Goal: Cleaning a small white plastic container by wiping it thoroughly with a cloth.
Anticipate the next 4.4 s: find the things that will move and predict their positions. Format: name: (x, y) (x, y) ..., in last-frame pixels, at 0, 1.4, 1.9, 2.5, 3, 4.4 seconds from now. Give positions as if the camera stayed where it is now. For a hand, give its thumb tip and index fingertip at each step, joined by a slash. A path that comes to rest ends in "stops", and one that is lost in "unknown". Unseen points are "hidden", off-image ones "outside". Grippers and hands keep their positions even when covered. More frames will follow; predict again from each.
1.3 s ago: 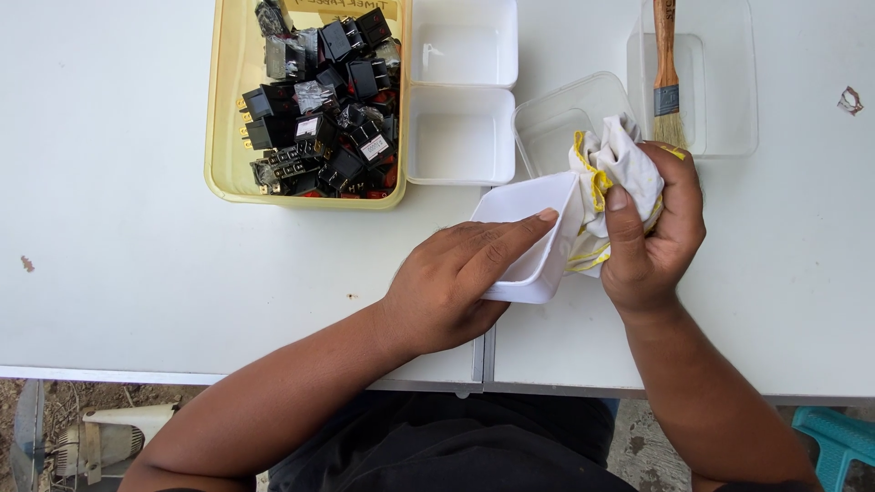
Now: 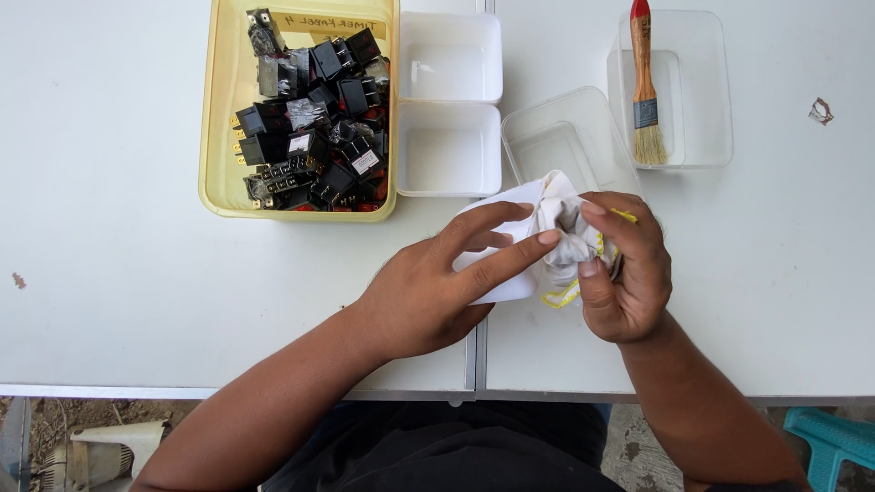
small white plastic container: (503, 243) (528, 271) (530, 270) (526, 265) (525, 266) (498, 253)
white cloth with yellow trim: (571, 232) (610, 333) (609, 333) (603, 327) (601, 327) (543, 278)
clear plastic container: (567, 148) (557, 114) (555, 102) stops
left hand: (476, 280)/(541, 245) (534, 323)/(580, 319) (534, 319)/(581, 320) (523, 308)/(577, 313) (526, 311)/(576, 314) (501, 292)/(455, 290)
right hand: (592, 262)/(590, 217) (548, 197)/(550, 195) (552, 188)/(556, 171) (642, 198)/(646, 173) (623, 204)/(631, 173) (567, 314)/(564, 283)

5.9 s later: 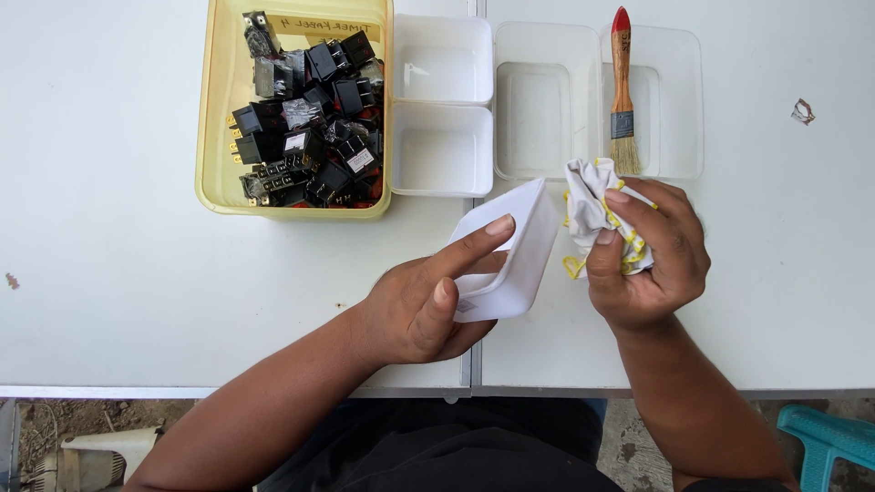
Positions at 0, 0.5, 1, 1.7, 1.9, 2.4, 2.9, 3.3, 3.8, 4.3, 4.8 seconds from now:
small white plastic container: (506, 251) (530, 273) (520, 254) (500, 282) (497, 278) (490, 258) (490, 258) (512, 280) (508, 288) (514, 303) (516, 296)
white cloth with yellow trim: (602, 216) (617, 277) (561, 329) (557, 269) (554, 263) (537, 294) (538, 305) (550, 280) (546, 277) hidden hidden
left hand: (490, 292)/(446, 295) (505, 312)/(442, 197) (513, 378)/(506, 198) (511, 376)/(516, 225) (514, 376)/(512, 223) (520, 348)/(496, 208) (520, 351)/(503, 207) (528, 371)/(529, 233) (524, 377)/(541, 252) (525, 384)/(553, 276) (525, 374)/(554, 270)
right hand: (609, 224)/(614, 197) (572, 336)/(575, 242) (521, 339)/(532, 303) (529, 289)/(580, 267) (521, 277)/(549, 252) (489, 276)/(504, 222) (510, 318)/(496, 285) (511, 270)/(508, 258) (510, 256)/(515, 251) (521, 259)/(521, 254) (518, 266)/(528, 266)

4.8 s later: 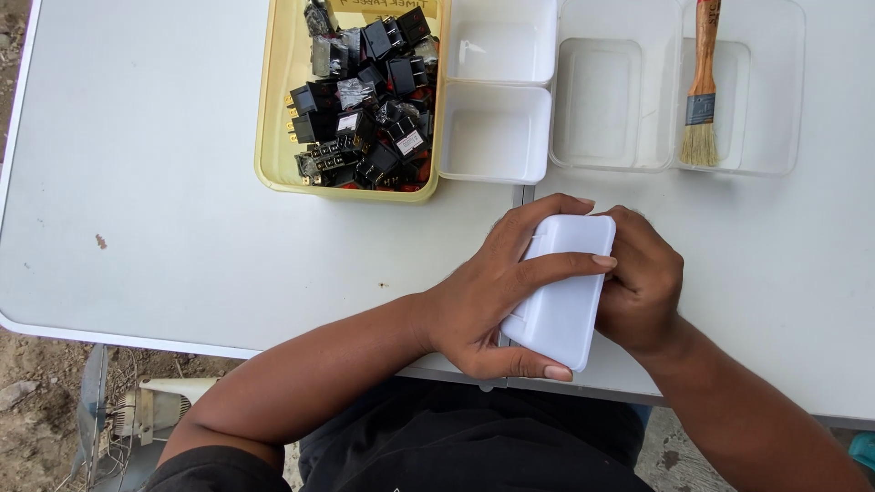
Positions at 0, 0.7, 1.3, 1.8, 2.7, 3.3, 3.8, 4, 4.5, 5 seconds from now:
small white plastic container: (561, 291) (538, 263) (554, 278) (558, 281) (558, 256) (565, 271) (583, 303) (561, 269) (555, 259) (559, 264)
white cloth with yellow trim: hidden hidden (594, 278) (606, 278) (606, 293) (613, 276) (537, 312) (511, 325) (600, 300) (602, 280)
left hand: (564, 372)/(605, 266) (540, 344)/(574, 232) (549, 355)/(580, 243) (560, 358)/(590, 257) (569, 343)/(595, 229) (578, 357)/(609, 253) (580, 384)/(625, 293) (574, 361)/(607, 266) (567, 341)/(590, 230) (573, 344)/(593, 236)
right hand: (565, 258)/(576, 259) (540, 279)/(565, 294) (556, 267)/(561, 259) (562, 270)/(564, 265) (565, 281)/(575, 267) (571, 275)/(575, 265) (599, 239)/(591, 244) (568, 280)/(581, 282) (551, 301)/(577, 296) (562, 265)/(571, 262)

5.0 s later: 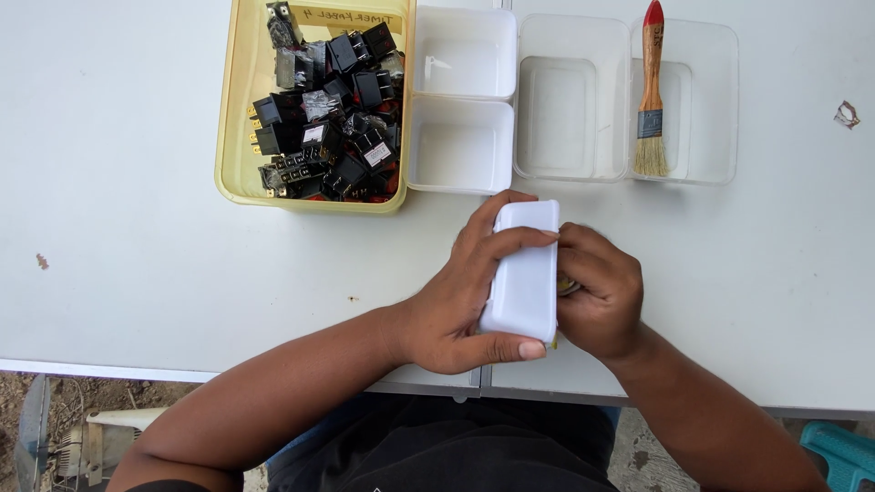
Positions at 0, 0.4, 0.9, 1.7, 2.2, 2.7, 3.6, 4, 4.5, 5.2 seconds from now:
small white plastic container: (522, 272) (518, 273) (528, 291) (526, 298) (515, 276) (524, 285) (519, 279) (514, 272) (522, 284) (520, 276)
white cloth with yellow trim: (565, 286) (564, 281) (570, 274) (477, 349) (473, 333) (489, 380) (479, 370) (486, 374) stops
left hand: (539, 349)/(553, 244) (536, 348)/(547, 237) (543, 366)/(554, 260) (533, 375)/(547, 264) (534, 360)/(536, 224) (537, 363)/(539, 228) (537, 360)/(548, 232) (532, 351)/(532, 214) (539, 366)/(548, 229) (537, 356)/(537, 214)
right hand: (527, 272)/(535, 270) (520, 271)/(537, 275) (534, 257)/(534, 267) (534, 253)/(537, 255) (539, 256)/(545, 263) (537, 244)/(545, 258) (546, 245)/(559, 268) (560, 239)/(572, 263) (544, 252)/(562, 273) (525, 265)/(550, 281)

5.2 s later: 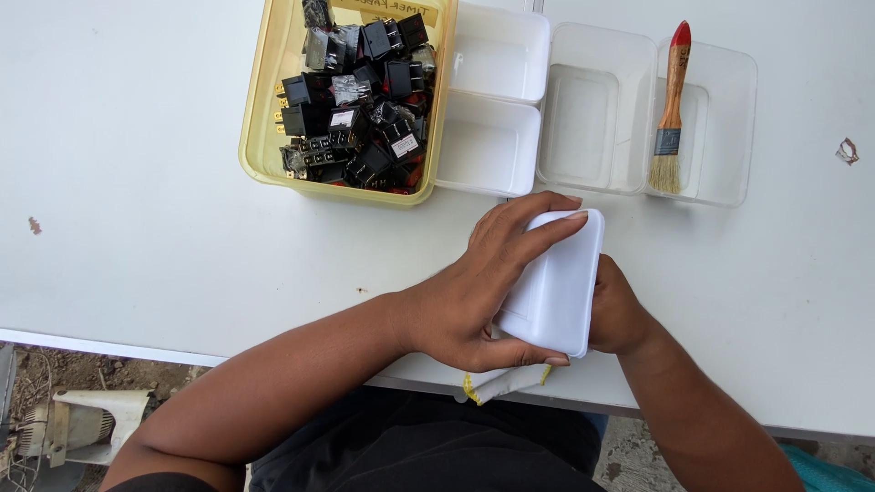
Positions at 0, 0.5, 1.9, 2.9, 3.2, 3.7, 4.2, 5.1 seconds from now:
small white plastic container: (552, 283) (560, 289) (560, 281) (563, 282) (555, 266) (554, 271) (573, 325) (559, 297)
white cloth with yellow trim: (503, 381) (513, 380) (608, 287) (526, 371) (521, 364) (528, 369) (561, 405) (512, 388)
left hand: (561, 364)/(578, 223) (568, 369)/(593, 244) (566, 365)/(600, 261) (569, 356)/(592, 248) (563, 342)/(566, 197) (566, 357)/(579, 215) (564, 381)/(599, 272) (556, 375)/(585, 239)
right hand: (543, 272)/(568, 291) (546, 286)/(578, 299) (568, 261)/(567, 256) (527, 295)/(545, 294) (525, 284)/(544, 287) (547, 285)/(568, 291) (561, 281)/(583, 292) (547, 273)/(570, 293)

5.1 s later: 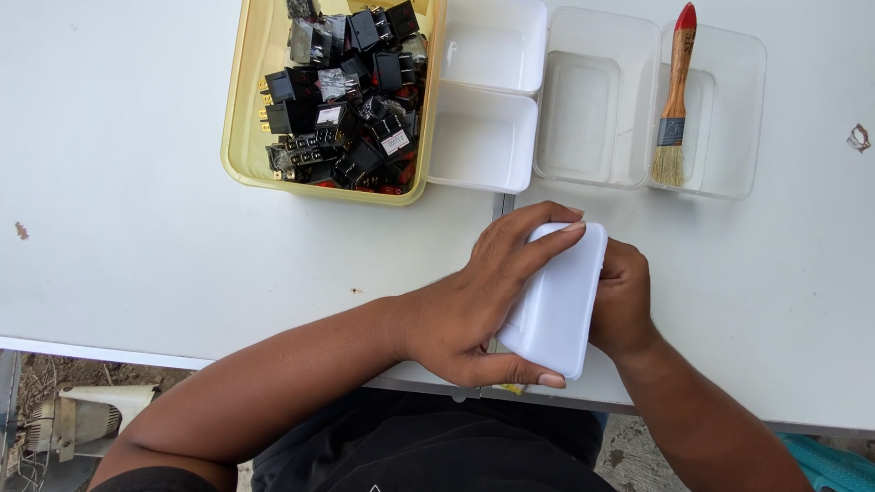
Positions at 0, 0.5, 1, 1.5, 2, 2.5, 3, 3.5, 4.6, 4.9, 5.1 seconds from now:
small white plastic container: (556, 299) (550, 287) (537, 256) (552, 283) (547, 255) (553, 279) (548, 251) (556, 276) (523, 237) (492, 237) (486, 228)
white cloth with yellow trim: (511, 388) (498, 337) (520, 361) (595, 260) (549, 352) (595, 261) (557, 342) (567, 353) (566, 312) (584, 305) (606, 281)
left hand: (554, 379)/(583, 239) (554, 366)/(566, 209) (548, 344)/(547, 185) (558, 353)/(567, 204) (562, 352)/(588, 218) (563, 348)/(592, 246) (562, 340)/(590, 251) (569, 354)/(593, 257) (522, 312)/(547, 209) (441, 235)/(511, 165) (435, 218)/(505, 157)
right hand: (546, 270)/(569, 290) (543, 259)/(565, 283) (525, 301)/(559, 308) (560, 262)/(580, 282) (542, 282)/(554, 278) (556, 255)/(555, 256) (540, 276)/(551, 278) (556, 258)/(556, 247) (560, 283)/(549, 262) (619, 266)/(595, 234) (643, 251)/(635, 208)

